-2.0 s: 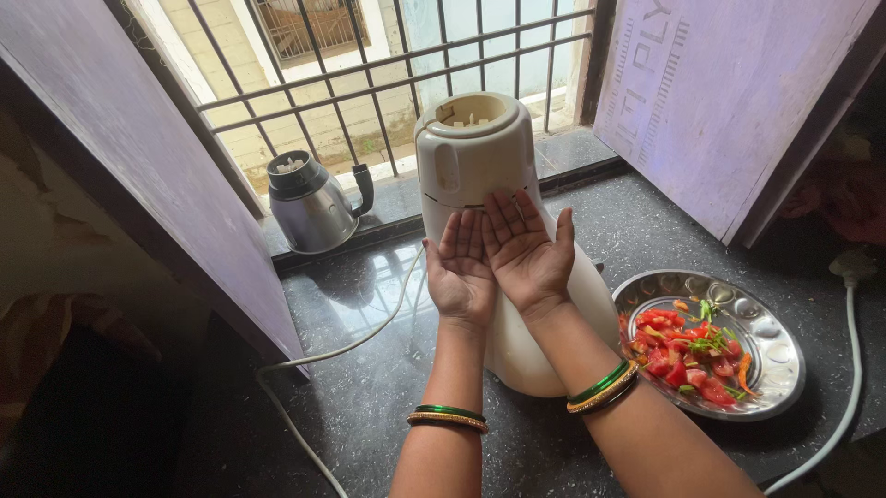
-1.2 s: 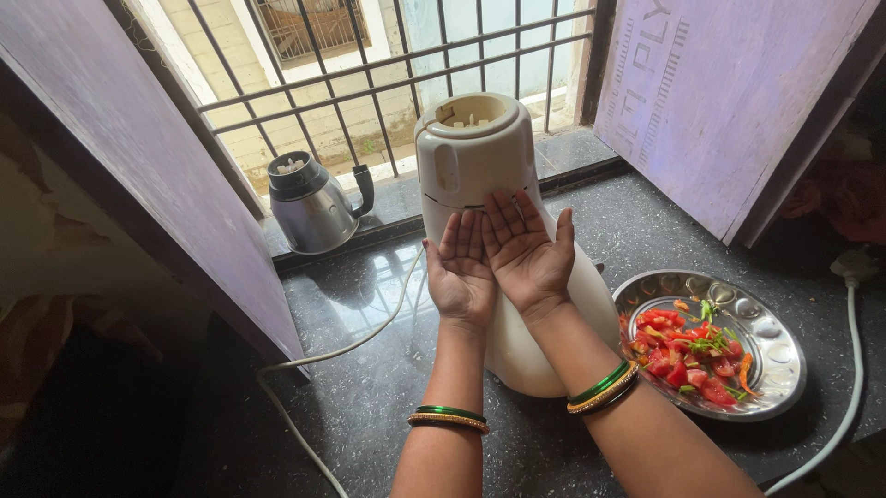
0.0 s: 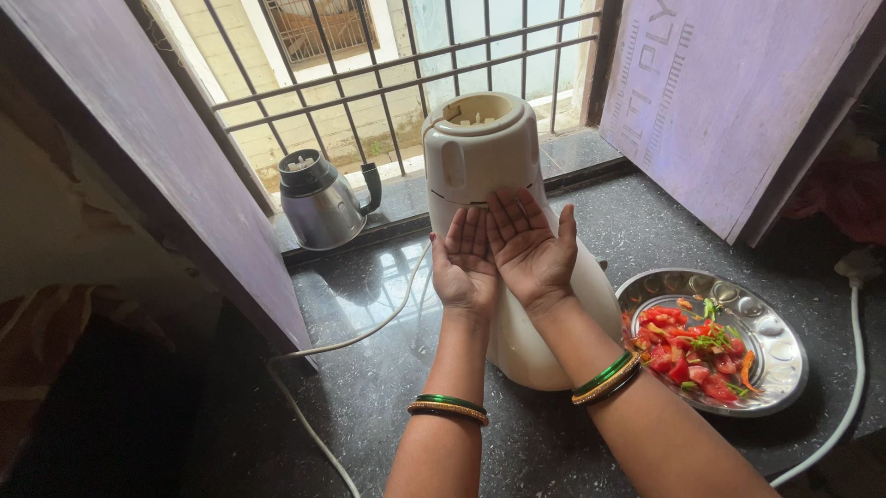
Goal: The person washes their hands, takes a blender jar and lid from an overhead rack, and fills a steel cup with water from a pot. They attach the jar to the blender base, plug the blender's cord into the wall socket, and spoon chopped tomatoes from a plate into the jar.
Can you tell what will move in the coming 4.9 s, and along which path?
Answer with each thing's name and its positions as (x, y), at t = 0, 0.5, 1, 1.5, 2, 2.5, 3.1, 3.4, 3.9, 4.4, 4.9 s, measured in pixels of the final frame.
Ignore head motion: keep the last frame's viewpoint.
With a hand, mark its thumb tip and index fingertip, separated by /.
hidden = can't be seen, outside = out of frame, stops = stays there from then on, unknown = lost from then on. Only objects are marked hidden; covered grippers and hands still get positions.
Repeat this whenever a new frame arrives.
left hand: (430, 234)/(463, 211) (430, 233)/(465, 213) (420, 242)/(460, 225) (404, 252)/(449, 232) (300, 421)/(371, 365) unknown
right hand: (573, 203)/(522, 191) (567, 204)/(515, 197) (564, 225)/(506, 217) (573, 236)/(504, 223) (563, 360)/(458, 336) outside unknown

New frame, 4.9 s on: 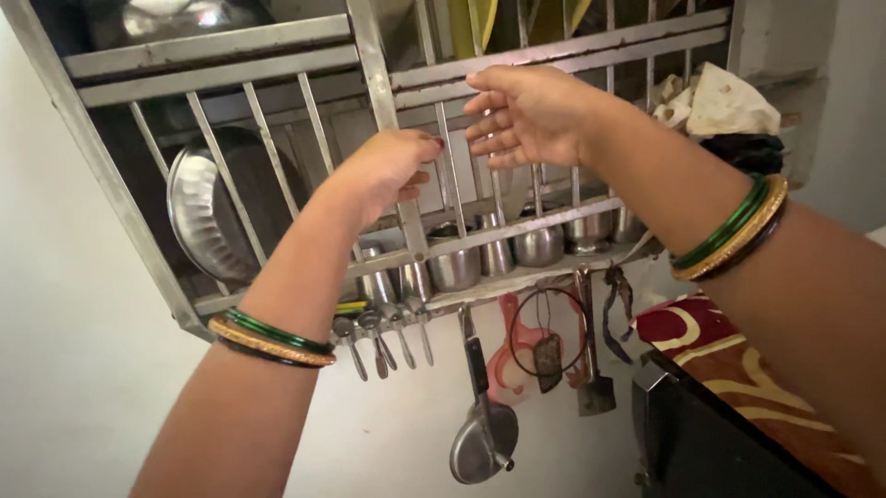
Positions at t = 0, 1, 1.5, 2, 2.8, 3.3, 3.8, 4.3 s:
round clear plastic lid: hidden (505, 144) (503, 147) (523, 195) (476, 320) (497, 333) (872, 280) outside
left hand: (440, 145)/(447, 153) (535, 177)/(504, 152) (527, 170)/(517, 158) (565, 167)/(548, 162) (474, 245)/(451, 215) (474, 260)/(476, 259) (753, 206)/(745, 209) outside
right hand: (474, 79)/(468, 115) (518, 162)/(520, 138) (516, 166)/(523, 129) (541, 169)/(545, 138) (493, 243)/(469, 226) (501, 255)/(482, 240) (786, 208)/(779, 206) outside

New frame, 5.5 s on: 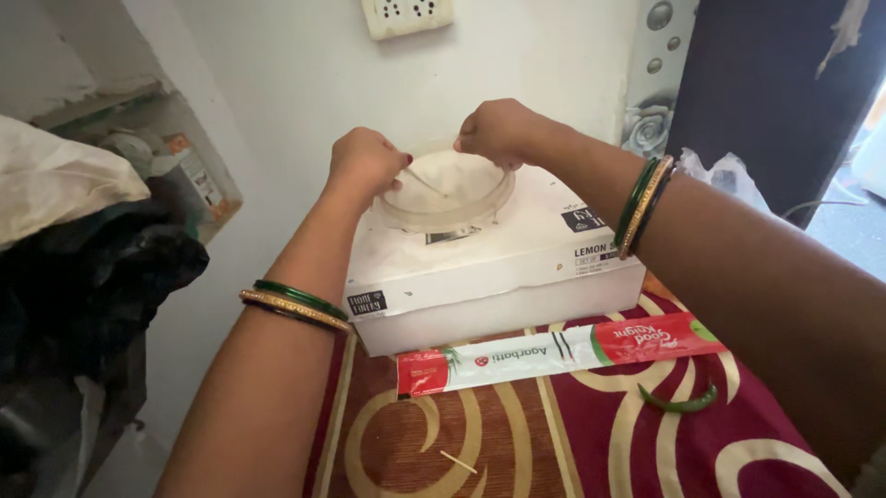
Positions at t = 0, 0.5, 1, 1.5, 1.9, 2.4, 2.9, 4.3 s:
left hand: (406, 163)/(398, 170) (406, 172)/(391, 176) (401, 180)/(388, 183) (317, 201)/(313, 203) outside unknown
right hand: (459, 146)/(466, 147) (466, 157)/(477, 153) (470, 164)/(479, 160) (330, 205)/(318, 195) outside unknown

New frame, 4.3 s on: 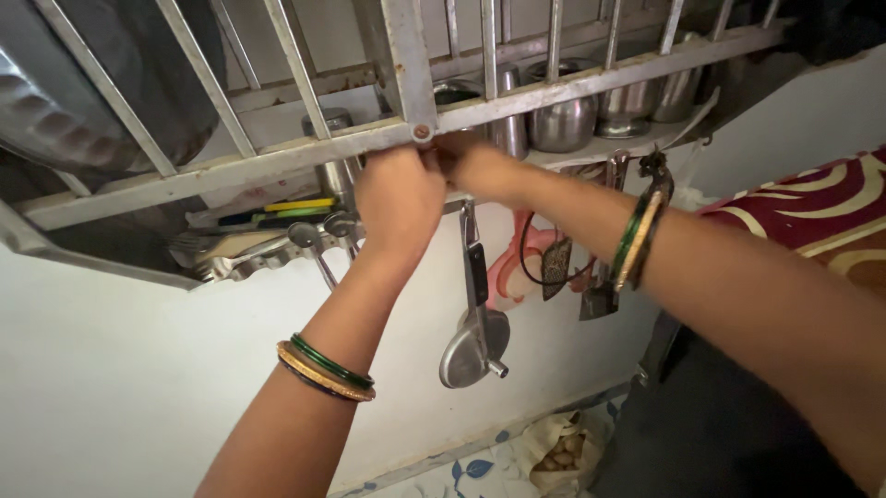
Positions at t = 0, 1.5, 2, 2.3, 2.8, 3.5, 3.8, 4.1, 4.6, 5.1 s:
left hand: (429, 147)/(420, 160) outside outside outside outside outside outside outside outside outside
right hand: (430, 165)/(421, 158) outside outside outside outside outside outside outside outside outside

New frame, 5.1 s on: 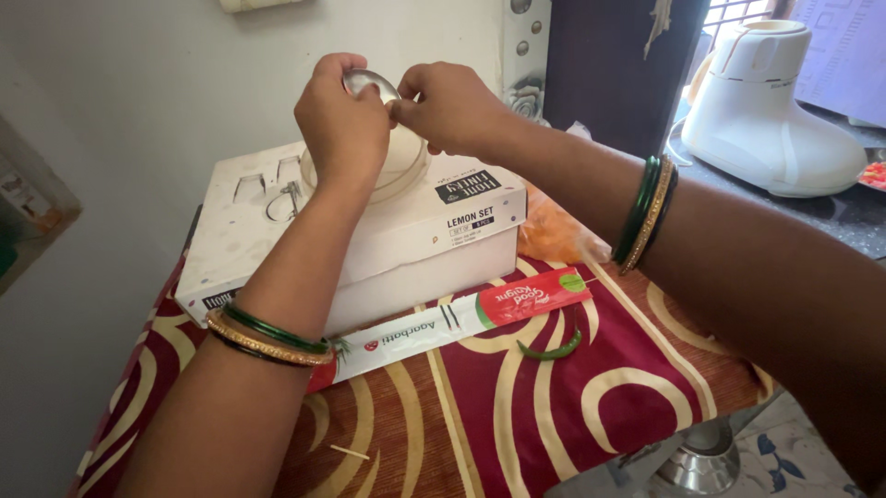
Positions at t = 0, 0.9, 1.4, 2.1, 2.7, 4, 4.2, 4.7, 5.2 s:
round clear plastic lid: (368, 160) (368, 160) (368, 160) (368, 160) (368, 160) (368, 160) (368, 160) (351, 152) (333, 144)
steel spoon: (393, 98) (858, 78) outside outside outside outside stops
left hand: (365, 90)/(359, 66) (709, 70)/(703, 65) outside outside outside outside/(861, 60) (878, 31)/(816, 49) outside (385, 160)/(333, 154)
right hand: (391, 109)/(405, 113) (737, 96)/(741, 116) outside outside outside (783, 132)/(763, 125) (743, 129)/(722, 124) (646, 46)/(613, 61) (406, 133)/(368, 105)

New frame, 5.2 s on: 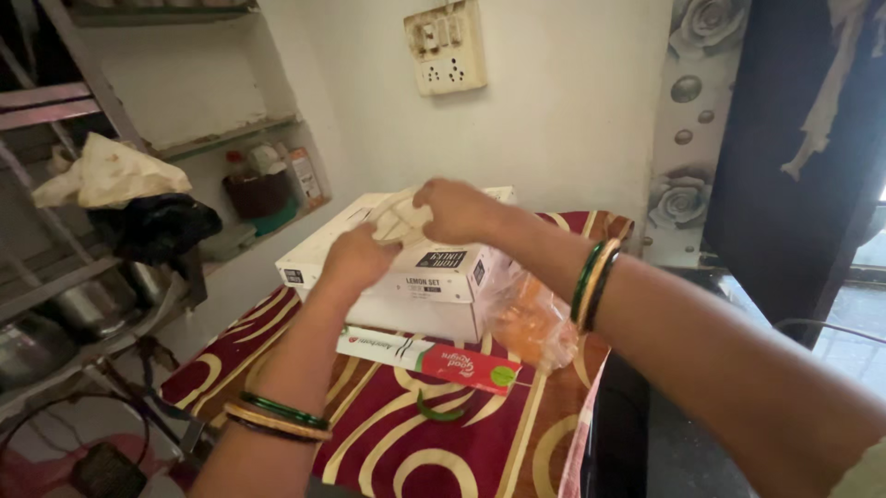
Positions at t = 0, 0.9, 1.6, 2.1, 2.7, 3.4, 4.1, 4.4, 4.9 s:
round clear plastic lid: (401, 221) (437, 253) (842, 246) outside outside outside outside outside outside
left hand: (400, 244)/(380, 232) (430, 258)/(421, 259) (868, 283)/(796, 283) outside outside outside outside outside outside
right hand: (429, 228)/(413, 204) (465, 263)/(448, 253) outside/(877, 282) outside outside outside outside outside outside

